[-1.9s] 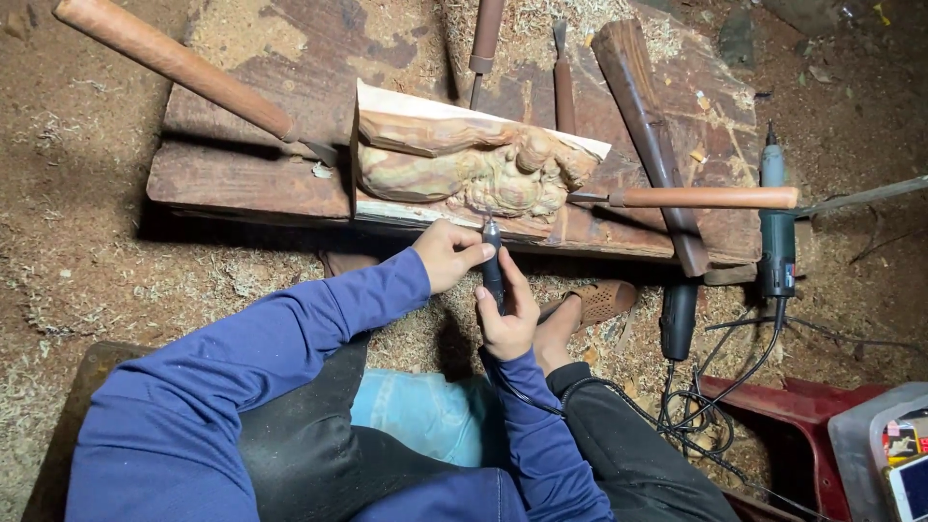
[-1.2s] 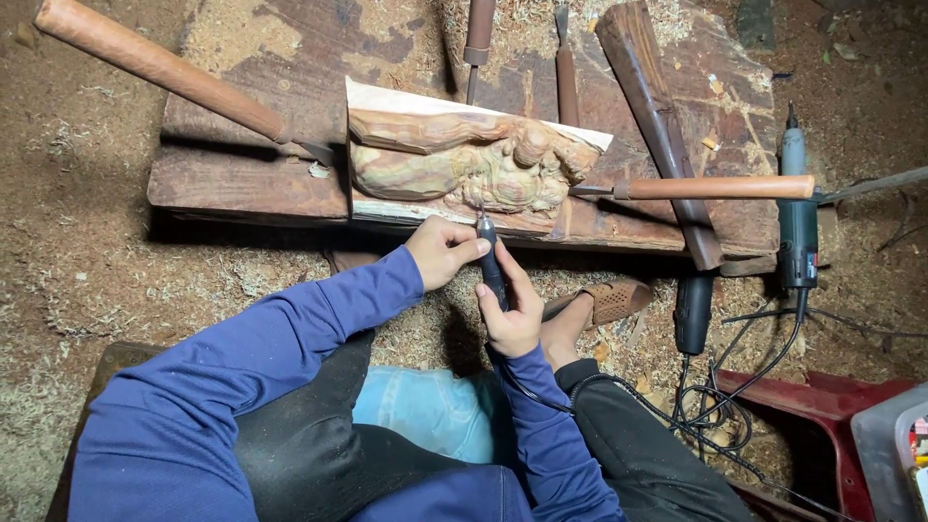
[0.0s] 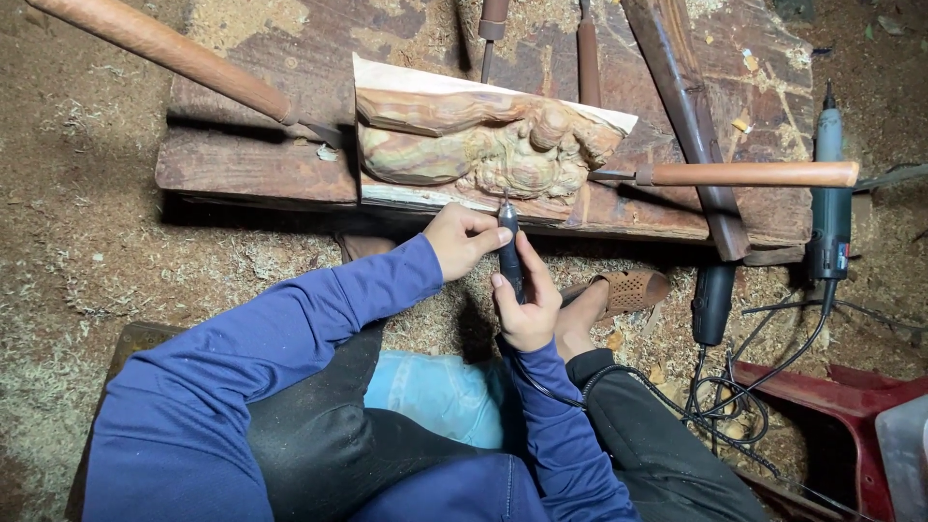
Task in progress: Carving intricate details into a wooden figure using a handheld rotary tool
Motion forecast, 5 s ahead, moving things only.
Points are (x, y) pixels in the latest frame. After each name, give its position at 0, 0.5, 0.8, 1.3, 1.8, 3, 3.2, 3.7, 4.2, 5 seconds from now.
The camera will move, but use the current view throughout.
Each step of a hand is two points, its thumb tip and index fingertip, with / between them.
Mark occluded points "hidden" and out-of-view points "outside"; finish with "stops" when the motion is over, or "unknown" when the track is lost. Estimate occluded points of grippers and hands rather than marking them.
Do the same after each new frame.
left hand: (503, 234)/(506, 241) (501, 235)/(504, 243) (497, 232)/(502, 238) (502, 227)/(509, 227) (507, 224)/(512, 222) (505, 231)/(508, 236) (510, 231)/(511, 235) (504, 230)/(508, 229) (507, 234)/(507, 244) (505, 230)/(509, 234)

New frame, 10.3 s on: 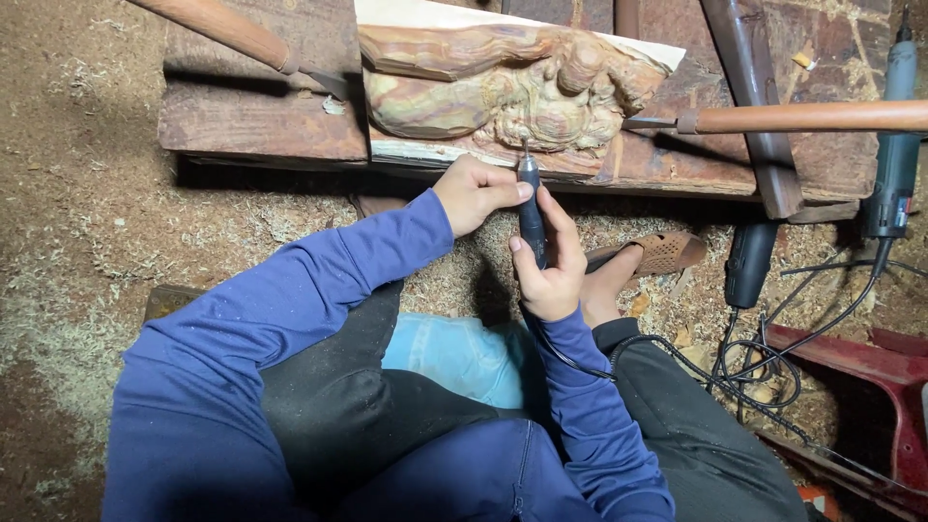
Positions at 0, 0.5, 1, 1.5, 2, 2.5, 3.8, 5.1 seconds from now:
slim black corded rotary handpiece: (531, 215) (519, 204) (515, 202) (509, 205) (508, 206) (505, 208) (512, 202) (510, 200)
left hand: (531, 192)/(537, 189) (526, 172)/(529, 180) (527, 170)/(523, 178) (516, 180)/(513, 187) (519, 181)/(517, 188) (513, 184)/(511, 194) (517, 175)/(515, 184) (522, 171)/(520, 178)
right hand: (519, 237)/(550, 191) (500, 243)/(539, 176) (495, 238)/(533, 171) (491, 241)/(529, 178) (491, 242)/(528, 178) (489, 246)/(526, 182) (494, 239)/(531, 176) (495, 237)/(532, 173)

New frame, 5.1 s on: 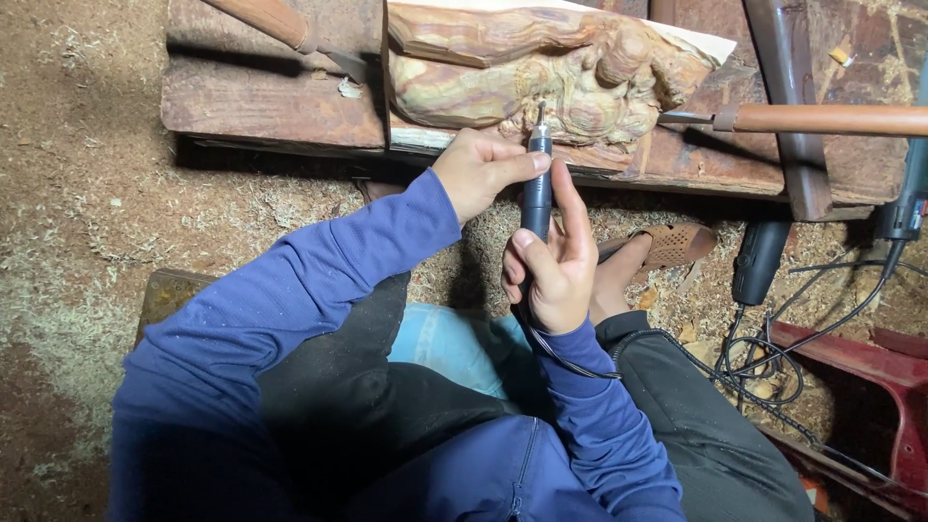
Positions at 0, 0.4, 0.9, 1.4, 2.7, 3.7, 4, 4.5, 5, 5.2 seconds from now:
slim black corded rotary handpiece: (536, 196) (533, 195) (534, 198) (684, 257) (627, 204) (624, 203) (615, 201) stops
left hand: (550, 166)/(546, 173) (543, 167)/(543, 171) (544, 171)/(545, 173) (679, 187)/(688, 187) (583, 145)/(597, 145) (578, 149)/(590, 141) (574, 146)/(585, 143) (574, 142)/(583, 142) (579, 139)/(590, 142) (569, 143)/(582, 149)
right hand: (520, 235)/(562, 169) (520, 237)/(556, 171) (522, 240)/(556, 170) (673, 308)/(693, 205) (584, 188)/(588, 148) (579, 191)/(579, 156) (565, 188)/(572, 153) (560, 186)/(570, 147) (561, 184)/(575, 145) (570, 184)/(573, 149)

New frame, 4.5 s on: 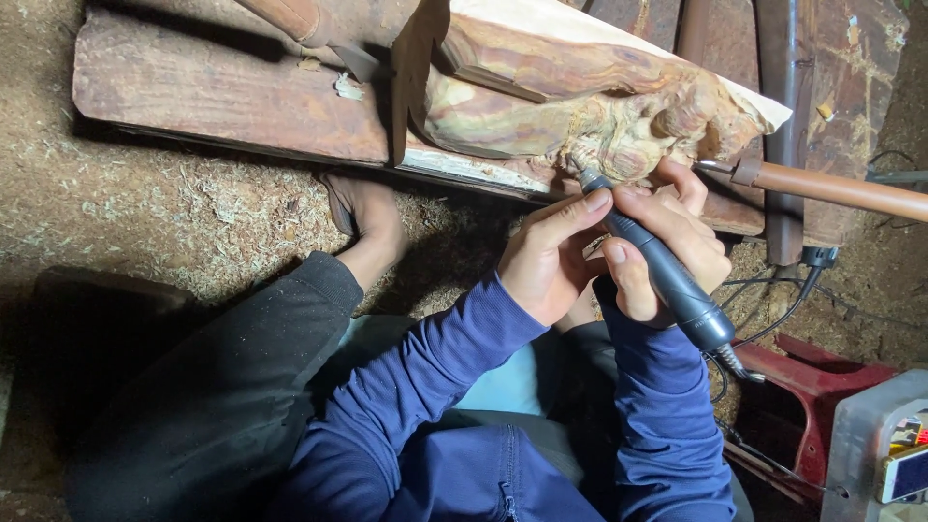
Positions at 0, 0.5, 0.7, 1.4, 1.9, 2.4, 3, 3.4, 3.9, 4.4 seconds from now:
slim black corded rotary handpiece: (657, 261) (655, 259) (665, 262) (665, 262) (669, 264) (677, 269) (674, 267) (666, 263) (644, 258) (649, 259)
left hand: (619, 190)/(627, 191) (625, 187)/(635, 191) (614, 191)/(626, 198) (626, 193)/(636, 189) (635, 194)/(639, 187) (634, 207)/(644, 195) (634, 204)/(643, 193) (624, 198)/(633, 189) (609, 188)/(623, 189) (611, 189)/(624, 190)
right hand: (609, 244)/(618, 197) (609, 240)/(621, 195) (619, 242)/(619, 200) (619, 243)/(631, 198) (626, 247)/(637, 197) (630, 251)/(627, 211) (629, 252)/(627, 209) (620, 245)/(629, 196) (598, 240)/(608, 192) (603, 241)/(612, 194)

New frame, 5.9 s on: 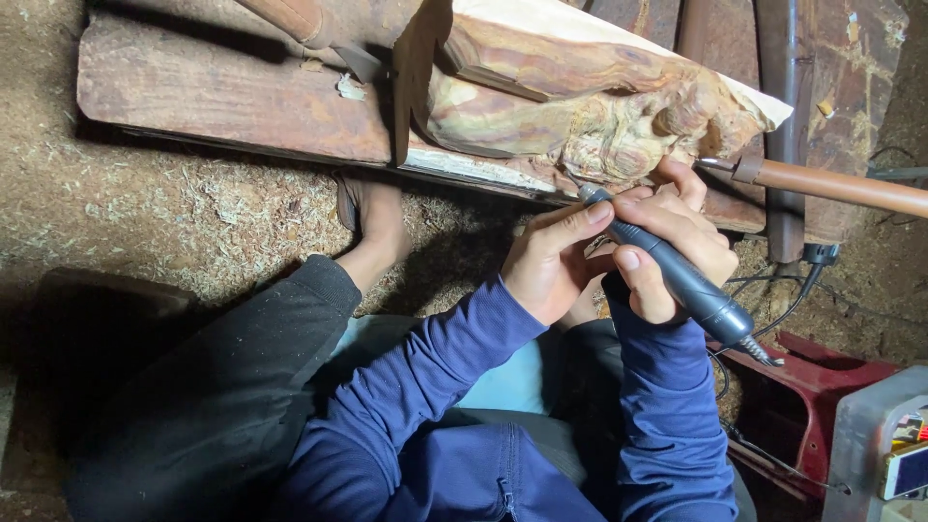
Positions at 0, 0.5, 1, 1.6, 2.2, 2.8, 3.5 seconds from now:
slim black corded rotary handpiece: (668, 267) (636, 261) (647, 285) (586, 275) (584, 273) (586, 275) (574, 273)
left hand: (619, 201)/(629, 196) (605, 197)/(621, 187) (609, 216)/(628, 205) (588, 197)/(609, 218) (588, 190)/(610, 223) (585, 199)/(609, 221) (577, 193)/(603, 204)
right hand: (619, 251)/(614, 206) (590, 249)/(597, 203) (603, 276)/(604, 226) (540, 255)/(566, 212) (539, 255)/(564, 212) (542, 256)/(567, 212) (528, 260)/(558, 212)

